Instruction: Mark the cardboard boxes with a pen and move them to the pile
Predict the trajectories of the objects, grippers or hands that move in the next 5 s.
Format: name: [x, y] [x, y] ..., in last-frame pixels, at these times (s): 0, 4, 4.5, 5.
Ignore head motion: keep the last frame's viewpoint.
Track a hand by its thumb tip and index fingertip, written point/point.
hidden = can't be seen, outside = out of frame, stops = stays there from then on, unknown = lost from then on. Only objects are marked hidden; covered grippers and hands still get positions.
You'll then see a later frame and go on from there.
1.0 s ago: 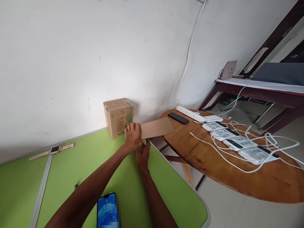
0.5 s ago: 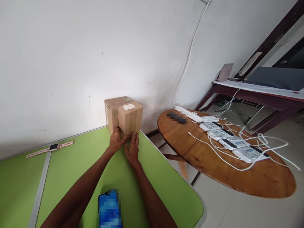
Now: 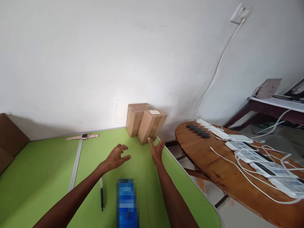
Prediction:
right hand: [148, 138]/[162, 136] outside/[56, 218] outside outside

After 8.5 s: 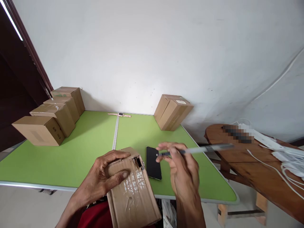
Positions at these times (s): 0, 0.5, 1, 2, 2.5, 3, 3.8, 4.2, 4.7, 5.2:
cardboard box with torn corner: [132, 190] [130, 180] [125, 186] [127, 191] [113, 206] [117, 204] [119, 195] [118, 194] [114, 191] [145, 176]
black and clear pen: [195, 150] [153, 144] [136, 141] stops
smartphone in clear case: [153, 163] [153, 163] [152, 160] [186, 193] hidden hidden [159, 168] [153, 165] [153, 160] [153, 160]
left hand: [128, 170]/[131, 157] [124, 170]/[127, 157] [122, 168]/[124, 156] [124, 166]/[126, 155] [132, 186]/[135, 172] [132, 186]/[136, 169] [116, 172]/[121, 159] [115, 170]/[119, 157] [107, 172]/[105, 148] [111, 190]/[118, 151]

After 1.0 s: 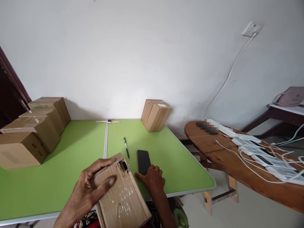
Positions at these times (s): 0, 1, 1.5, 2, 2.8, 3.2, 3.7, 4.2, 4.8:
cardboard box with torn corner: [120, 193] [122, 198] [109, 216] [113, 212] [115, 204] [114, 203] [109, 201] [138, 179] [180, 140]
smartphone in clear case: [144, 163] hidden hidden hidden [151, 170] [145, 169] [146, 164] stops
left hand: [115, 177]/[117, 164] [117, 174]/[119, 162] [126, 193]/[129, 178] [127, 193]/[130, 175] [110, 181]/[114, 167] [109, 180]/[112, 165] [101, 184]/[97, 159] [107, 200]/[111, 160] [173, 147]/[165, 130]
right hand: [139, 173]/[149, 168] [180, 174]/[149, 178] unknown

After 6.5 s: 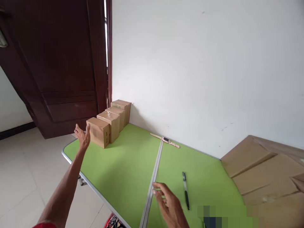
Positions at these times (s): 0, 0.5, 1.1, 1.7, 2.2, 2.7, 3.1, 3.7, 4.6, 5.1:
cardboard box with round hole: [98, 132] [118, 148] [158, 183] [171, 205] [170, 197] outside outside outside outside outside
black and clear pen: [186, 190] [186, 190] [186, 190] [186, 190] [186, 190] [186, 190] [186, 190] [186, 190] [186, 190] [184, 184]
right hand: [156, 187]/[152, 187] [145, 190]/[152, 177] [182, 203]/[178, 192] outside/[191, 204] outside/[190, 210] [197, 224]/[183, 211] [167, 210]/[178, 197] [159, 216]/[162, 207] [157, 213]/[153, 208] [178, 183]/[182, 188]

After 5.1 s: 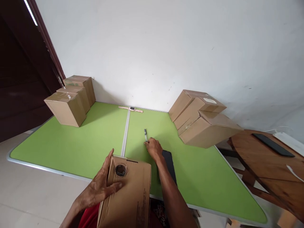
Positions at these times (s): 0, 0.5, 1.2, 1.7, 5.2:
cardboard box with round hole: [126, 193] [126, 196] [127, 195] [128, 186] hidden
black and clear pen: [146, 138] [143, 178] [150, 172] [148, 138] [145, 139]
smartphone in clear case: [169, 167] [169, 167] [169, 167] [169, 167] [143, 187]
right hand: [143, 139]/[145, 141] [134, 171]/[132, 170] [138, 168]/[137, 173] [143, 137]/[144, 138] [159, 180]/[133, 174]

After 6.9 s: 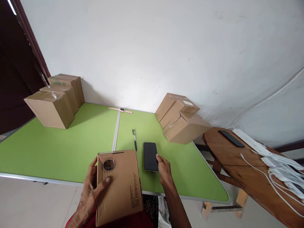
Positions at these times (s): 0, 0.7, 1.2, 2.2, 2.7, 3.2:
cardboard box with round hole: [119, 186] [120, 186] [117, 185] [193, 152] [194, 139] hidden
left hand: [109, 173]/[98, 157] [107, 172]/[101, 159] [82, 165]/[93, 157] [170, 148]/[162, 140] [186, 136]/[182, 134] [70, 122]/[68, 118]
right hand: [157, 153]/[153, 158] [144, 168]/[143, 163] [151, 181]/[135, 166] [205, 160]/[201, 156] [201, 145]/[207, 148] [115, 153]/[112, 156]

